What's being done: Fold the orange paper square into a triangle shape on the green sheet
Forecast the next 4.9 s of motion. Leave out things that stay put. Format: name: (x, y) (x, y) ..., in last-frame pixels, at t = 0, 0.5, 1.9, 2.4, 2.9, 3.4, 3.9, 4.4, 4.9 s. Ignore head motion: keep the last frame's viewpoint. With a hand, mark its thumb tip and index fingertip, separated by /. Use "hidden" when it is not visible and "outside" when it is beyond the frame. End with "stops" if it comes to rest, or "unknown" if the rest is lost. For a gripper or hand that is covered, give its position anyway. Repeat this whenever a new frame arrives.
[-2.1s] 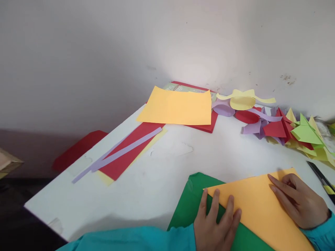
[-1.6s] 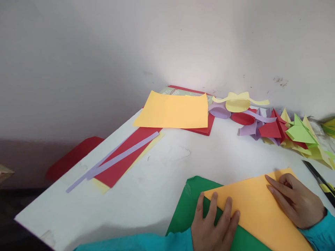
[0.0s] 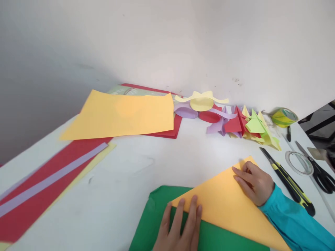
orange paper folded into a triangle: (228, 204) (230, 203) (230, 200) (233, 200) (232, 202) (234, 200) (240, 191) (239, 188) (240, 191)
left hand: (192, 228)/(199, 208) outside/(184, 205) (216, 180)/(221, 180) (222, 179)/(225, 176) (222, 176)/(227, 176) (223, 178)/(225, 179) (219, 183)/(230, 179) (222, 181)/(230, 177) (220, 181)/(229, 176)
right hand: (239, 176)/(232, 168) (239, 175)/(232, 170) (233, 175)/(230, 169) (234, 175)/(229, 169) (237, 177)/(231, 169) (240, 181)/(231, 169) (212, 213)/(190, 210) (181, 229)/(169, 217) (176, 244)/(166, 218)

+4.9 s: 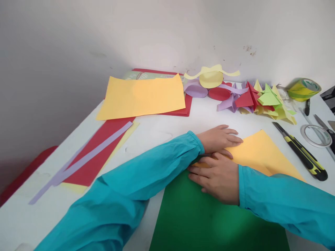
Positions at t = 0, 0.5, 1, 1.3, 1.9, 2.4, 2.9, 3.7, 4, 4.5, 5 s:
orange paper folded into a triangle: (250, 158) (250, 159) (251, 162) (251, 162) (250, 164) (253, 163) (252, 162) (242, 164) (239, 156) stops
left hand: (231, 151)/(240, 147) (232, 153)/(240, 147) (233, 156)/(241, 147) (232, 153)/(240, 147) (232, 157)/(241, 146) (232, 157)/(241, 146) (233, 157)/(241, 146) (233, 157)/(242, 147) (233, 140)/(236, 132) (240, 167)/(236, 143) (238, 166)/(238, 141)
right hand: (197, 192)/(187, 176) (202, 205)/(193, 174) (209, 228)/(198, 185) (209, 214)/(202, 176) (212, 229)/(209, 185) (233, 218)/(222, 192) (249, 227)/(232, 197) (250, 149)/(243, 141) (244, 141)/(239, 133) (244, 137)/(239, 131) (243, 135)/(238, 129)

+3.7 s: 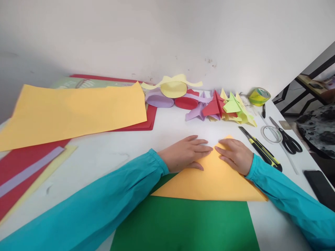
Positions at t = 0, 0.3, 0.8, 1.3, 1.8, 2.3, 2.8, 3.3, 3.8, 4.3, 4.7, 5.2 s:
orange paper folded into a triangle: (215, 174) (211, 166) (209, 165) (210, 164) (209, 164) (208, 162) (209, 162) (209, 163) (208, 163) (209, 163) (209, 163) (207, 165)
left hand: (204, 169)/(213, 155) (202, 151)/(206, 142) (212, 178)/(208, 152) (210, 178)/(209, 150) (211, 177)/(209, 150) (214, 189)/(217, 157) (241, 229)/(241, 183) (256, 243)/(250, 192) (249, 238)/(242, 186) (255, 245)/(249, 192) (261, 249)/(251, 194) (246, 235)/(234, 190)
right hand: (221, 157)/(214, 148) (215, 149)/(211, 141) (214, 145)/(209, 139) stops

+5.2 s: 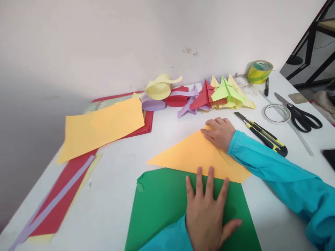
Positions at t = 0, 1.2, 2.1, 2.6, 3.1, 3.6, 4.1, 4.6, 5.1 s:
orange paper folded into a triangle: (200, 156) (206, 159) stops
left hand: (243, 220)/(229, 178) (185, 184)/(163, 166) (183, 181)/(163, 166) (182, 182)/(161, 164) (168, 177)/(153, 163) (166, 176)/(150, 163) (164, 176)/(149, 162) (171, 184)/(165, 168) (158, 177)/(155, 165)

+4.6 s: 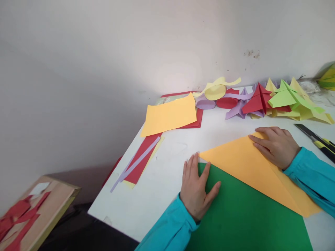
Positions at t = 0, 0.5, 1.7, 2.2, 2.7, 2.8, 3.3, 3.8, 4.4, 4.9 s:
left hand: (215, 180)/(211, 163) (205, 170)/(202, 158) (205, 168)/(200, 154) (208, 172)/(203, 156) (210, 176)/(205, 160) (210, 177)/(206, 160) (218, 186)/(215, 163) (225, 192)/(220, 168) (216, 184)/(214, 167) (227, 197)/(222, 169)

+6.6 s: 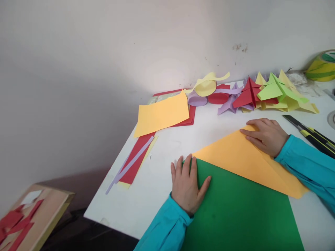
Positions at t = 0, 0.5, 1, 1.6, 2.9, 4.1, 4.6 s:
left hand: (208, 176)/(196, 158) (211, 182)/(205, 160) (216, 189)/(213, 164) (201, 173)/(197, 157) (198, 170)/(190, 154) (228, 190)/(224, 168) (243, 199)/(239, 174)

